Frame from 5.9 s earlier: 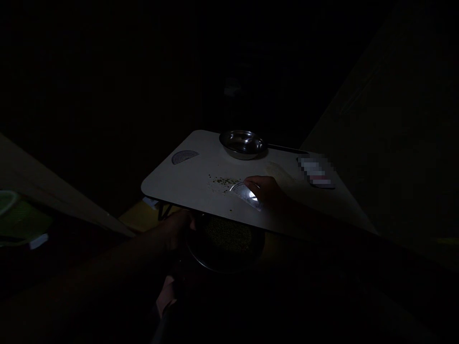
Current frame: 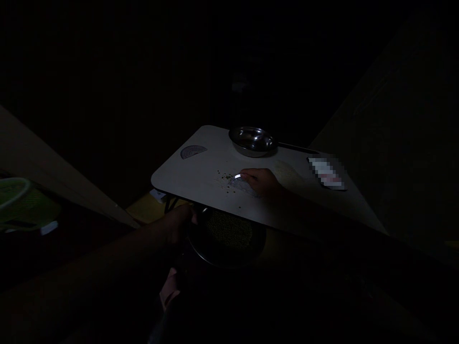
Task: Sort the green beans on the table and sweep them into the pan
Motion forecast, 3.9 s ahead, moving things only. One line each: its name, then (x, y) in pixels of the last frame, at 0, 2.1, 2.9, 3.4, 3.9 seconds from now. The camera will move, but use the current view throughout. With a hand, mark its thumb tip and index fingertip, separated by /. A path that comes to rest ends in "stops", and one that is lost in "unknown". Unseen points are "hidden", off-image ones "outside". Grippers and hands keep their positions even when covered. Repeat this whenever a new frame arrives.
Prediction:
clear plastic protractor: (242, 183) (243, 197) (225, 182) (232, 177) (256, 172)
small pile of green beans: (229, 179) (231, 177) (228, 175) (232, 175) (247, 177)
right hand: (243, 175)/(238, 179) (246, 183)/(240, 187) (225, 173)/(222, 176) (235, 166)/(233, 170) (262, 159)/(256, 162)

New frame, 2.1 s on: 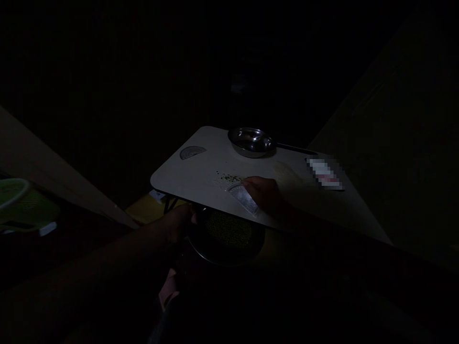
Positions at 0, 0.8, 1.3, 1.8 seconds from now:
clear plastic protractor: (242, 198) (224, 183) (231, 177) (255, 173)
small pile of green beans: (230, 178) (227, 176) (231, 175) (246, 178)
right hand: (245, 184)/(239, 187) (224, 174)/(221, 177) (234, 167)/(232, 171) (261, 160)/(255, 163)

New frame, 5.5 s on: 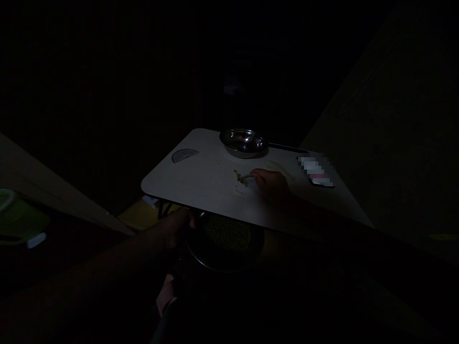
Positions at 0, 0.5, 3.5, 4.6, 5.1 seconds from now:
clear plastic protractor: (248, 185) (246, 183) (224, 189) (271, 181) (271, 186)
right hand: (254, 174)/(249, 177) (252, 174)/(248, 177) (226, 177)/(227, 176) (274, 173)/(270, 173) (273, 173)/(269, 178)

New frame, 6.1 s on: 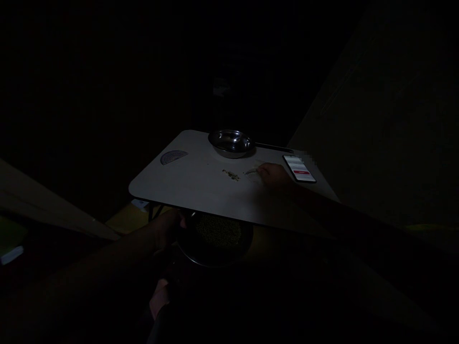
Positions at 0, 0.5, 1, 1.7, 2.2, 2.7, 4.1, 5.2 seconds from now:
clear plastic protractor: (255, 176) (252, 175) (259, 172) (233, 177) (245, 183) (237, 191) (236, 183) (229, 192)
small pile of green beans: (231, 175) (231, 175) (231, 175) (222, 180) (221, 179) (220, 180) (223, 177) (218, 180)
right hand: (260, 169)/(257, 174) (257, 167)/(254, 174) (263, 163)/(261, 167) (233, 165)/(230, 170) (249, 173)/(245, 177) (235, 181)/(232, 185) (238, 173)/(236, 179) (230, 181)/(229, 188)

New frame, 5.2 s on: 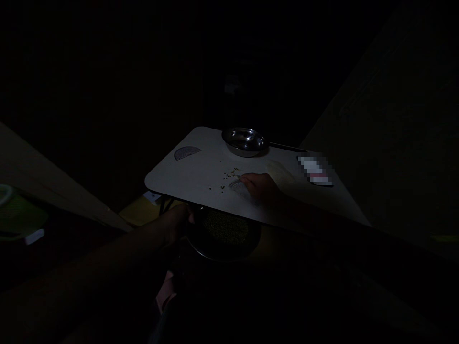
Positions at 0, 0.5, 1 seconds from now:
right hand: (243, 179)/(240, 186) (233, 177)/(229, 181) (240, 179)/(238, 187)

